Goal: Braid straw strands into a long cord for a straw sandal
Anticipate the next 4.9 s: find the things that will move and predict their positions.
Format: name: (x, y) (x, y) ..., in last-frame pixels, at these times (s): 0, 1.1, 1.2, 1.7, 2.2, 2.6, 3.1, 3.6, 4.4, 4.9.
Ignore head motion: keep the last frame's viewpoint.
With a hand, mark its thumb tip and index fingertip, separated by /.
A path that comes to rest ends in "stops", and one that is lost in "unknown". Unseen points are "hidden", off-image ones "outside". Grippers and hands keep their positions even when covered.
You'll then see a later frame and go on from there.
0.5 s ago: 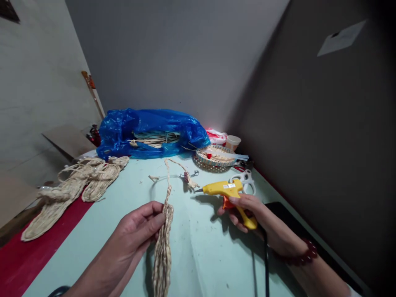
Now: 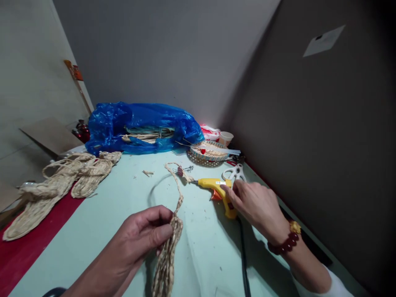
woven straw sole with braided cord: (166, 260) (160, 242) (158, 242) (155, 243) (154, 243) (160, 242) (164, 243) (163, 243) (167, 243) (167, 218)
left hand: (177, 219)/(175, 220) (172, 216)/(171, 215) (171, 215)/(172, 214) (167, 209)/(172, 205) (166, 211)/(169, 205) (165, 211)/(166, 208) (164, 209)/(167, 206) (166, 211)/(163, 211) (162, 208)/(162, 208) (159, 201)/(163, 201)
right hand: (223, 186)/(236, 201) (190, 202)/(193, 206) (189, 205)/(193, 209) (181, 221)/(185, 221) (178, 229)/(176, 226) (177, 225)/(173, 220) (177, 218)/(179, 218) (174, 226)/(175, 225) (173, 225)/(174, 226) (173, 221)/(173, 212)

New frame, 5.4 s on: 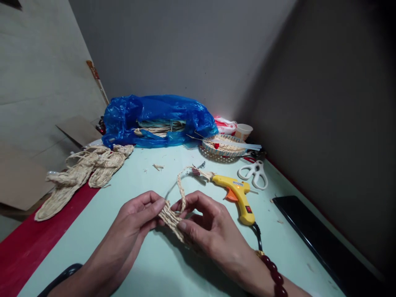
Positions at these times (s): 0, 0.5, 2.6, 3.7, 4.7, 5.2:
woven straw sole with braided cord: (173, 223) (176, 214) (184, 214) (189, 198) (197, 194) (203, 187)
left hand: (168, 198)/(168, 208) (168, 194)/(178, 207) unknown
right hand: (181, 222)/(180, 214) (184, 217)/(183, 208) (193, 197)/(193, 190) (199, 188)/(198, 184) (193, 191)/(195, 191) (204, 179)/(205, 183)

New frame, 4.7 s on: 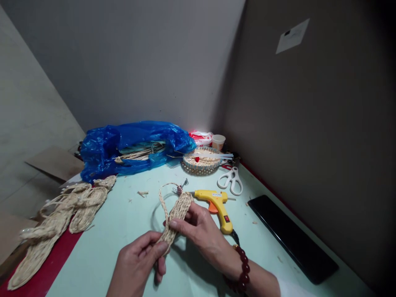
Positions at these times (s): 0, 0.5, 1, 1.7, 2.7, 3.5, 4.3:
woven straw sole with braided cord: (176, 221) (182, 212) (177, 221) (169, 220) (144, 247) (142, 258) (163, 252)
left hand: (171, 238)/(169, 250) (162, 231)/(165, 222) (165, 236)/(166, 240) (160, 253)/(161, 253) (116, 250)/(118, 277) (105, 264)/(108, 290) (164, 244)/(169, 241)
right hand: (169, 221)/(173, 219) (179, 206)/(183, 208) (175, 215)/(179, 214) (160, 252)/(166, 244) (142, 263)/(148, 256) (138, 280)/(150, 259) (168, 227)/(169, 230)

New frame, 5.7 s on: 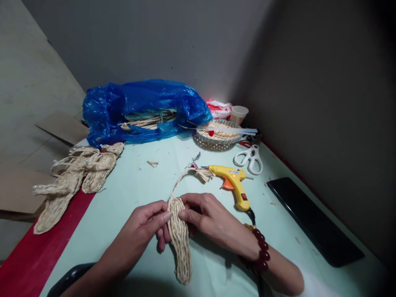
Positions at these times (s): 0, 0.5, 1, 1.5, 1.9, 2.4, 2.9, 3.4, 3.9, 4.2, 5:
woven straw sole with braided cord: (179, 239) (175, 242) (174, 215) (176, 196) (170, 196) (167, 200) (164, 205) (165, 205) (163, 202) (165, 196) (169, 192)
small straw sandal with pearl strap: (61, 186) (61, 186) (61, 186) (61, 186) (61, 186) (61, 186) (61, 186) (61, 186) (64, 211) (134, 195) (148, 195)
left hand: (174, 210)/(177, 221) (174, 203)/(172, 217) (168, 186)/(165, 200) (170, 171)/(169, 182) (163, 172)/(165, 178) (159, 170)/(168, 177) (8, 217)/(19, 210) (49, 209)/(43, 213) (48, 217)/(56, 203) (133, 200)/(134, 191) (150, 201)/(149, 190)
right hand: (185, 214)/(183, 224) (180, 203)/(178, 216) (191, 187)/(175, 176) (193, 185)/(178, 171) (182, 195)/(166, 186) (170, 207)/(172, 188) (168, 210)/(169, 194) (168, 210)/(169, 195) (166, 212)/(168, 195) (166, 210)/(171, 191) (173, 205)/(172, 189)

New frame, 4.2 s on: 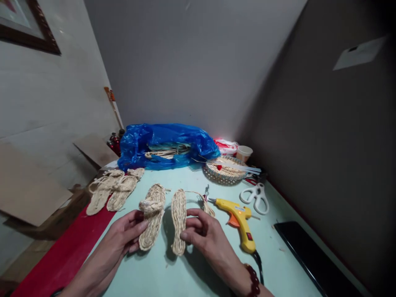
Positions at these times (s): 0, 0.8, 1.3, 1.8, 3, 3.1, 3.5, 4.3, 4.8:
woven straw sole with braided cord: (179, 221) (182, 219) (181, 219) (183, 219) (202, 218) (204, 216) (201, 215) (199, 216) (198, 216)
small straw sandal with pearl strap: (152, 217) (163, 219) (163, 219) (164, 220) (173, 217) (176, 217) (184, 216) stops
left hand: (154, 221)/(153, 213) (167, 224)/(164, 214) (166, 222)/(165, 213) (167, 223)/(164, 214) (178, 224)/(173, 209) unknown
right hand: (179, 234)/(183, 218) (185, 232)/(184, 216) (181, 230)/(183, 217) (184, 227)/(186, 218) (200, 221)/(195, 211) (201, 218)/(197, 212) (199, 219)/(193, 205) stops

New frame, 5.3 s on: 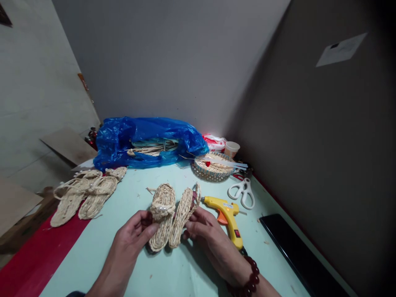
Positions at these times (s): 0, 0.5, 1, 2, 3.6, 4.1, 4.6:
woven straw sole with braided cord: (181, 218) (181, 220) (182, 221) (169, 241) hidden hidden (175, 218)
small straw sandal with pearl strap: (161, 217) (159, 215) (160, 217) (21, 271) (57, 203) stops
left hand: (161, 221)/(157, 217) (158, 220)/(155, 216) (159, 220)/(156, 214) (16, 276)/(16, 273) (36, 223)/(40, 226) unknown
right hand: (186, 226)/(179, 212) (183, 220)/(180, 210) (178, 227)/(179, 221) (164, 246)/(169, 247) unknown

